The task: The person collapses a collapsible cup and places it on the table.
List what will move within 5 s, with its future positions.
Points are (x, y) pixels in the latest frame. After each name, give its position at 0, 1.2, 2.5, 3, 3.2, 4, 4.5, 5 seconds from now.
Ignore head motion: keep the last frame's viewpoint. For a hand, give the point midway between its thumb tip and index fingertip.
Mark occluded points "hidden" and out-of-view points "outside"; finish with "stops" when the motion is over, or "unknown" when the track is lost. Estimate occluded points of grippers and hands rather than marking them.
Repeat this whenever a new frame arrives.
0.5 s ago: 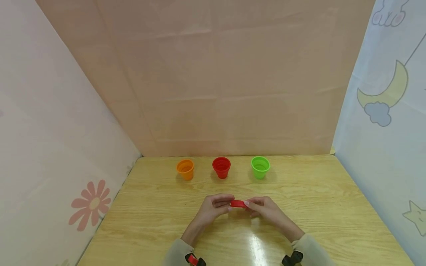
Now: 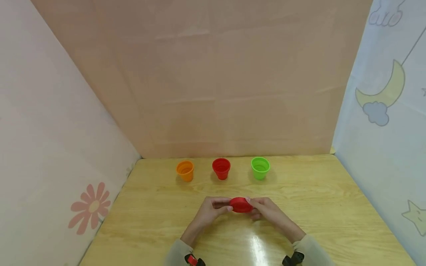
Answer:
red collapsible cup: (241, 205) (240, 205) (241, 209) (244, 207) (246, 205) (266, 194) (284, 189) (296, 184)
left hand: (237, 207) (235, 207) (236, 207) (239, 205) (241, 204) (263, 194) (281, 188) (293, 183)
right hand: (248, 205) (252, 207) (253, 209) (256, 208) (258, 205) (281, 193) (302, 189) unknown

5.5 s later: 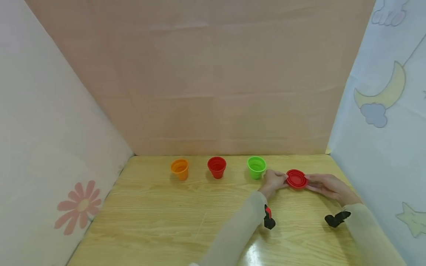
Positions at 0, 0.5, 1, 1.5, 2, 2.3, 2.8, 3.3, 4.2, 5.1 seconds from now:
red collapsible cup: (296, 179) (294, 177) stops
left hand: (293, 179) (292, 178) (288, 175) (288, 174) (289, 181) (287, 193) (256, 188) (249, 177) (254, 169) (256, 169)
right hand: (312, 179) (306, 177) (304, 174) (304, 173) (306, 174) (305, 169) (287, 171) (277, 172) (268, 168) (265, 170)

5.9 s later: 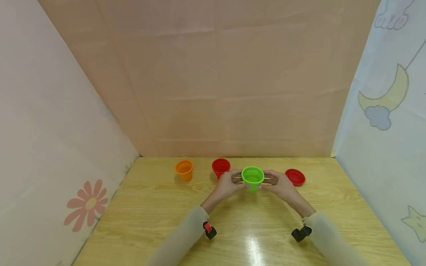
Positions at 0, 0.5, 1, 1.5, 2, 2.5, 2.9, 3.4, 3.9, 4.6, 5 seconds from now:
green collapsible cup: (252, 178) (242, 191) (237, 200) (235, 202) (232, 208) (232, 211) (231, 212) (231, 208) (234, 208) stops
left hand: (252, 181) (242, 195) (236, 203) (234, 205) (231, 207) (231, 212) (230, 210) (226, 203) (230, 205) stops
right hand: (262, 181) (253, 196) (247, 205) stops

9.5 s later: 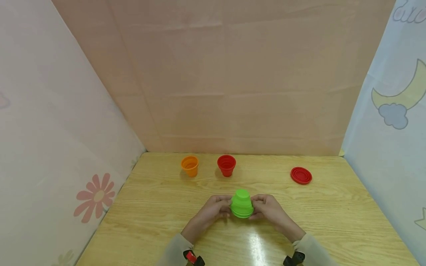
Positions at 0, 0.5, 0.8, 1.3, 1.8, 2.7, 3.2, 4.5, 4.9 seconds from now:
left hand: (238, 202) (239, 205) (238, 203) (240, 204) (245, 209) (245, 209) (246, 210) (238, 201) (238, 201)
right hand: (252, 204) (252, 205) (251, 208) (250, 214) (252, 213) (250, 213) (251, 210) (252, 204) (251, 203)

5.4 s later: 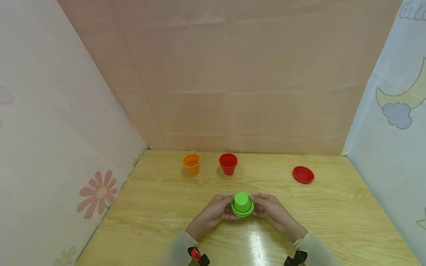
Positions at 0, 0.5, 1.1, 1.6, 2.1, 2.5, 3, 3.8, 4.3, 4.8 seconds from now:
left hand: (243, 200) (244, 209) (243, 206) (243, 202) (243, 203) (240, 201) (243, 202) (244, 205) stops
right hand: (253, 202) (251, 204) (251, 205) (252, 201) (252, 202) (251, 204) (250, 211) stops

